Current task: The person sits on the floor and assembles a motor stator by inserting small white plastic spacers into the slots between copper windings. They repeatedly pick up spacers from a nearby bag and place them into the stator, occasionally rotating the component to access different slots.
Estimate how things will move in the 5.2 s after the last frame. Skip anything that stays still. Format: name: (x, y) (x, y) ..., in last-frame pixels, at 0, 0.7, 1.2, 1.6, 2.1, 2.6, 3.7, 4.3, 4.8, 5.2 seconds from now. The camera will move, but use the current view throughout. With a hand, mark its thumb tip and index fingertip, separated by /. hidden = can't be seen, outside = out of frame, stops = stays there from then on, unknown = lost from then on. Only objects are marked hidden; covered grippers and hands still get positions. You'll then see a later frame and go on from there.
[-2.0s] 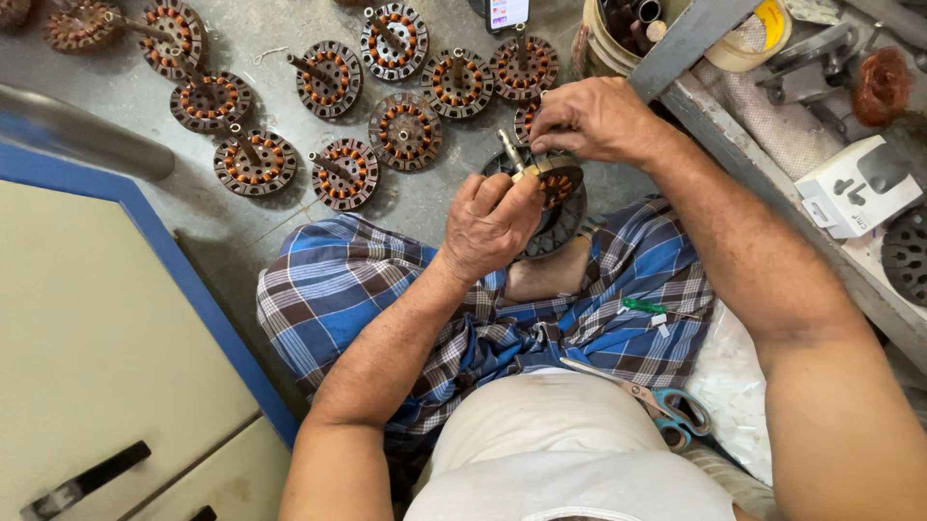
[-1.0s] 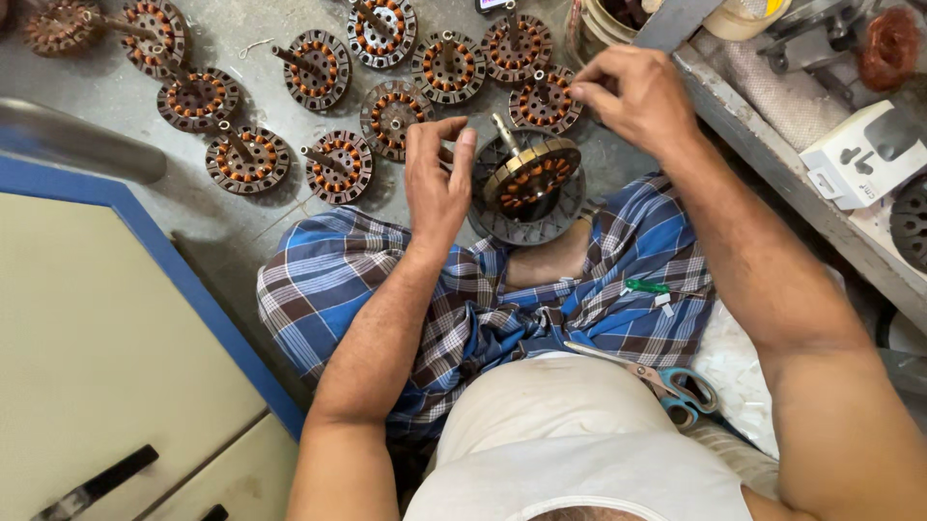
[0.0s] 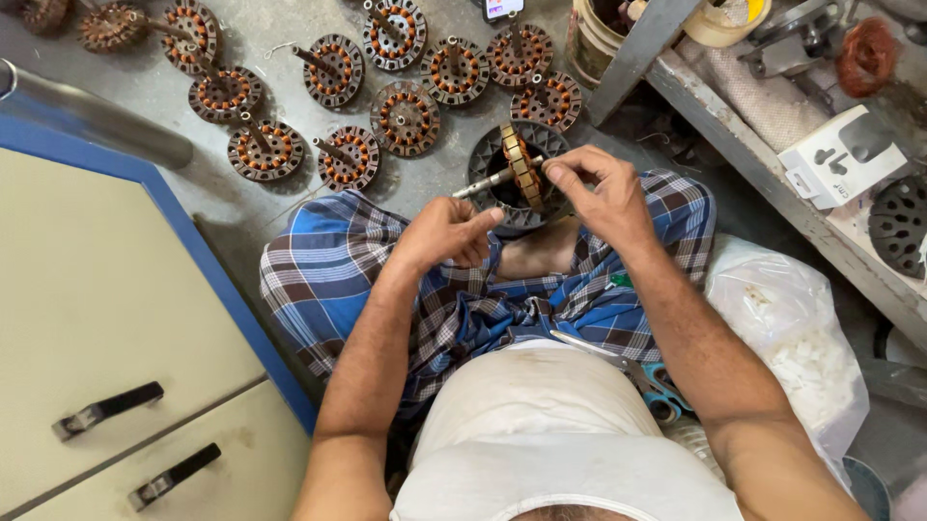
small white plastic spacer: (655, 317) (655, 317) (655, 317) (655, 317) (655, 317) (645, 306) (589, 275) (569, 266) (532, 178) (532, 179)
left hand: (496, 215)/(481, 242) (500, 193)/(503, 185) (489, 176)/(500, 184) (491, 174)/(500, 182) (502, 186)/(507, 191) (477, 182)/(485, 183) (582, 275)/(584, 262) (551, 265)/(546, 254) (497, 174)/(489, 109) (510, 182)/(507, 118)
right hand: (553, 175)/(550, 167) (524, 175)/(525, 172) (521, 166)/(526, 177) (519, 164)/(522, 174) (684, 274)/(676, 258) (653, 311)/(655, 291) (596, 279)/(587, 236) (567, 260)/(565, 248) (538, 178)/(538, 164) (539, 179)/(539, 167)

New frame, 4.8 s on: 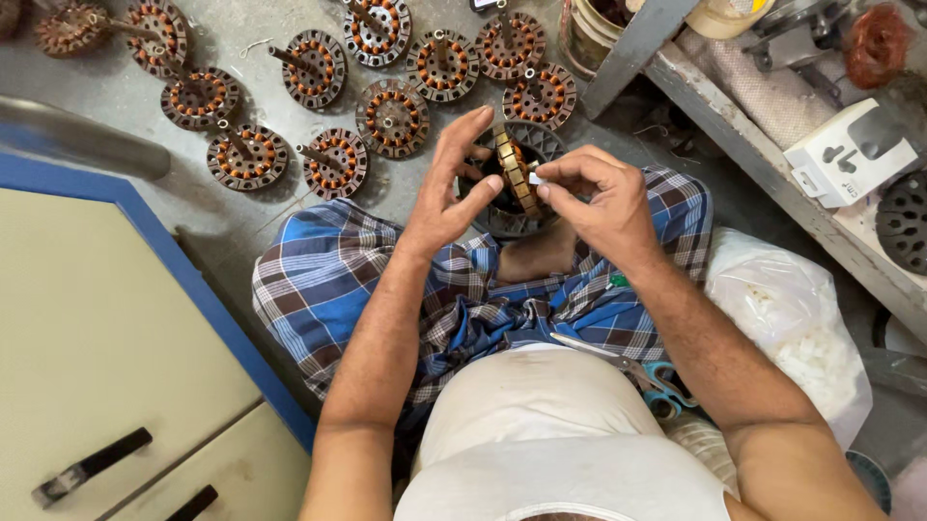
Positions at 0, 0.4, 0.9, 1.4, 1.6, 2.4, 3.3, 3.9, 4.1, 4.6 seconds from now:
left hand: (499, 182)/(488, 113) (512, 189)/(508, 121) (516, 187)/(508, 128) (517, 190)/(510, 133) (517, 191)/(508, 133) (513, 198)/(500, 186) (503, 192)/(496, 176) (543, 209)/(505, 91) (553, 213)/(507, 97) (531, 216)/(488, 106)
right hand: (543, 186)/(542, 171) (543, 185)/(543, 173) (541, 187)/(541, 175) (542, 187)/(539, 174) (542, 184)/(537, 170) (538, 181)/(534, 172) (530, 177)/(526, 150) (672, 284)/(668, 267) (664, 296)/(666, 276) (666, 313)/(672, 299)

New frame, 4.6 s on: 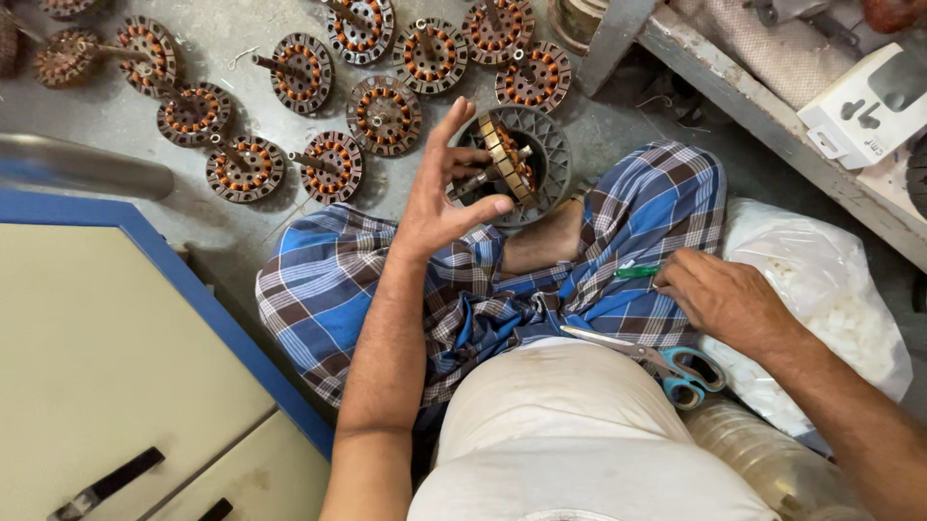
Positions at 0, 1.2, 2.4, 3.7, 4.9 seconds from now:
small white plastic spacer: hidden (612, 264) (601, 282) (523, 163) hidden
small white plastic spacer: hidden (689, 265) hidden (667, 262) (667, 262)
left hand: (511, 211)/(457, 102) (611, 267)/(619, 251) (595, 288)/(586, 274) (499, 182)/(484, 111) (488, 174)/(478, 119)
right hand: (665, 297)/(670, 282) (705, 273)/(697, 242) (612, 278)/(606, 266) (527, 172)/(534, 165) (522, 175)/(519, 159)

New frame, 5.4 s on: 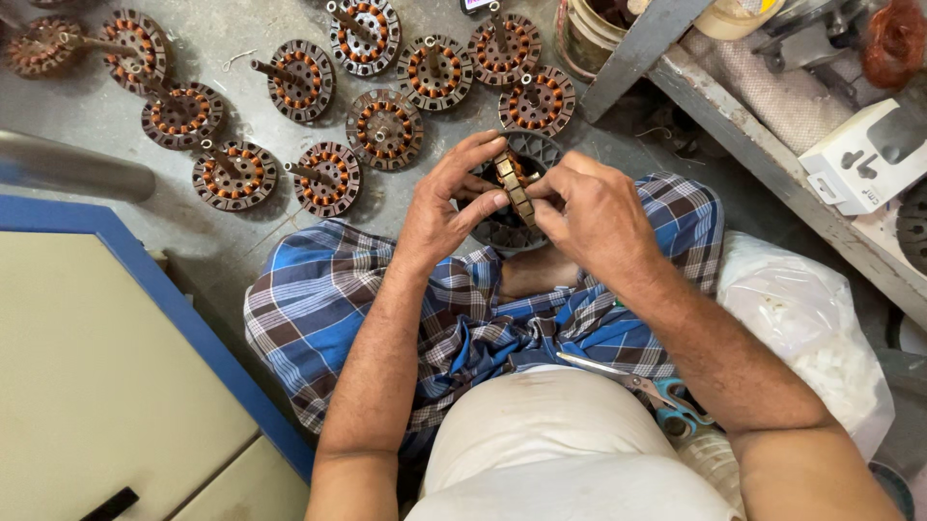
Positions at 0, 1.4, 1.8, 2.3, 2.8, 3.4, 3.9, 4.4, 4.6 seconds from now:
left hand: (508, 200)/(501, 146) (508, 209)/(495, 190) (510, 211)/(501, 198) (509, 210)/(501, 197) (510, 209)/(502, 197) (505, 205)/(505, 184) (492, 201)/(459, 128) (540, 232)/(483, 126) (540, 237)/(491, 130)
right hand: (535, 206)/(537, 190) (541, 187)/(533, 178) (537, 191)/(531, 182) (536, 194)/(529, 185) (537, 191)/(538, 177) (546, 179)/(547, 167) (671, 279)/(670, 262) (672, 301)/(668, 281) (674, 301)/(669, 284)

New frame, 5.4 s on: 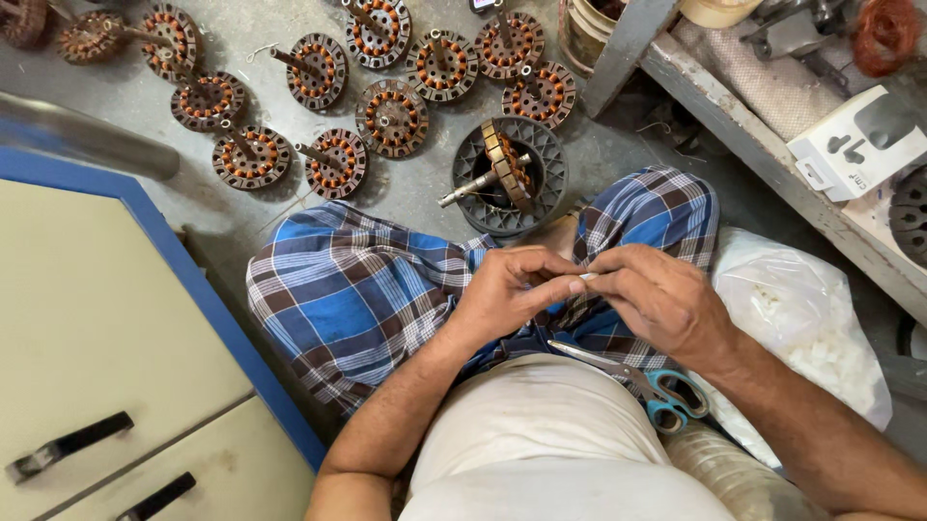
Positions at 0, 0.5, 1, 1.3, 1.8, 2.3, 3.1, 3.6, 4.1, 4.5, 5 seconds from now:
small white plastic spacer: (588, 276) (578, 270) (553, 196) (529, 169) (526, 162) (524, 163) (524, 167) (518, 168) hidden hidden hidden
left hand: (582, 287)/(586, 277) (570, 276)/(567, 267) (507, 194)/(504, 164) (506, 189)/(497, 114) (509, 188)/(500, 122) (507, 190)/(500, 125) (501, 178)/(499, 125) stops
right hand: (597, 294)/(599, 281) (590, 270)/(588, 256) (566, 202)/(565, 190) (536, 176)/(536, 162) (529, 170)/(531, 154) (529, 171)/(530, 158) stops

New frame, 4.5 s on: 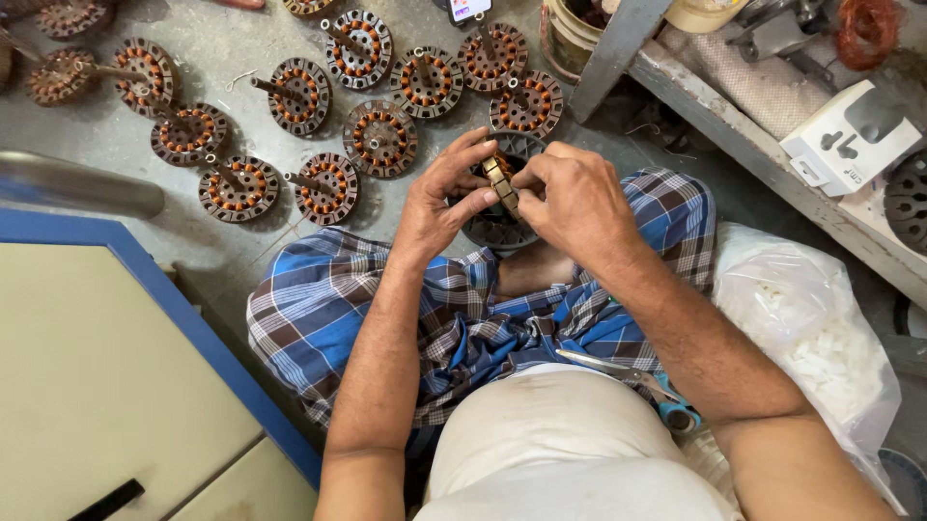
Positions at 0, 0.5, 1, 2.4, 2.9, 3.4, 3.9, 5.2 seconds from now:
copper-wound motor stator with shaft: (503, 185) (503, 186) (504, 189) (491, 184) (488, 184) (491, 185) (491, 191) (527, 186)
left hand: (497, 197)/(490, 146) (498, 199)/(492, 149) (498, 200)/(491, 149) (493, 205)/(487, 191) (490, 202)/(487, 189) (490, 200)/(488, 190) (480, 199)/(479, 186) (537, 236)/(496, 139)
right hand: (524, 193)/(524, 181) (525, 194)/(523, 180) (530, 194)/(522, 181) (518, 188)/(511, 179) (514, 187)/(506, 176) (514, 183)/(516, 170) (535, 195)/(531, 173) (772, 350)/(769, 315)

